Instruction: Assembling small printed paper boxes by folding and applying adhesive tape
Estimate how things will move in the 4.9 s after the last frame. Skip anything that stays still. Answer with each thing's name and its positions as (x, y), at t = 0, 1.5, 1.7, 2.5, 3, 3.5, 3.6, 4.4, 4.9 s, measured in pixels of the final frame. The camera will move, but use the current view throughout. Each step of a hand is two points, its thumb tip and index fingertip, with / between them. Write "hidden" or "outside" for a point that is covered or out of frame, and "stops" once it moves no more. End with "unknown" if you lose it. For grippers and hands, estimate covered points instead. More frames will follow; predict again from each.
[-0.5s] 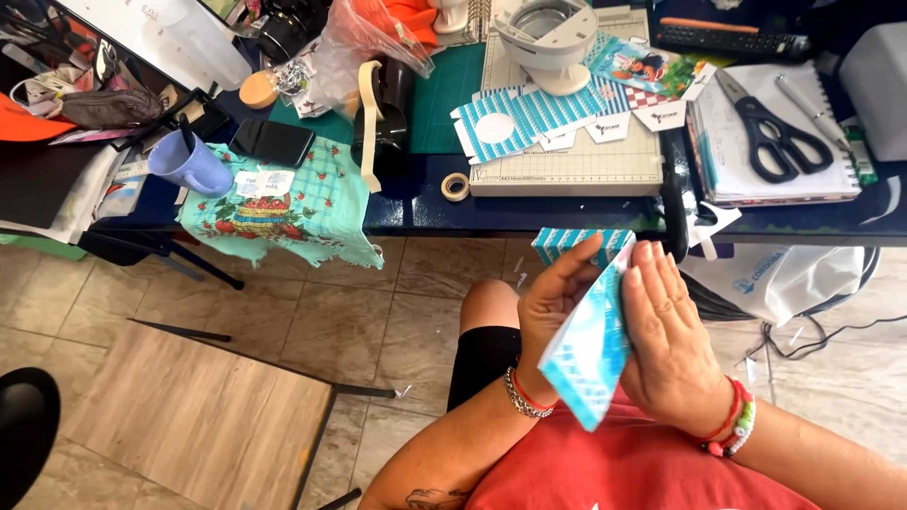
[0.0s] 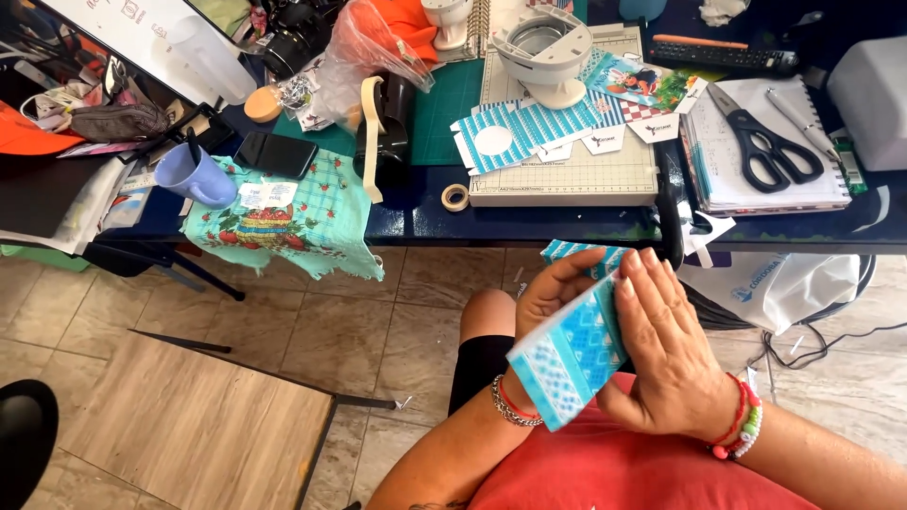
blue striped paper box with Moana backing card: (574, 329) (617, 257) (611, 279) (626, 253) (689, 216) (654, 114) (654, 100) (688, 22) (693, 48)
left hand: (594, 301)/(598, 256) (558, 277)/(555, 231) (580, 287)/(574, 230) (611, 335)/(587, 239) (645, 285)/(630, 191) (617, 168)/(598, 97) (616, 155)/(597, 86) (602, 114)/(600, 89) (630, 96)/(630, 82)
right hand: (592, 387)/(618, 285) (637, 278)/(632, 255) (630, 280)/(607, 266) (642, 338)/(635, 230) (695, 308)/(714, 200) (666, 212)/(671, 128) (669, 196)/(667, 125) (672, 91)/(679, 41) (672, 147)/(684, 99)

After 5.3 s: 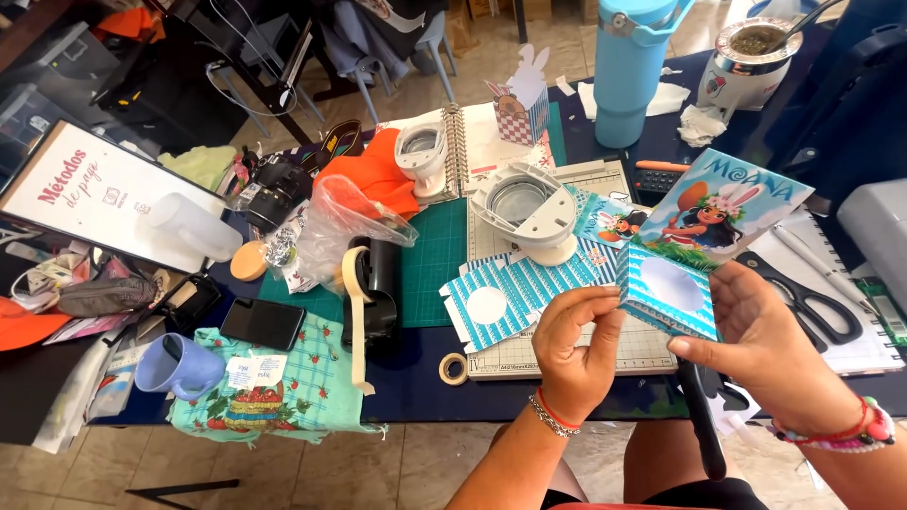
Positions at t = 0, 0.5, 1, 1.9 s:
blue striped paper box with Moana backing card: (690, 255) (692, 271) (691, 202) (607, 167)
left hand: (616, 309)/(615, 304) (617, 322)/(605, 322) (581, 298)/(607, 280) (393, 303)/(415, 302)
right hand: (671, 344)/(689, 275) (676, 365)/(712, 282) (660, 283)/(676, 209) (681, 216)/(685, 140)

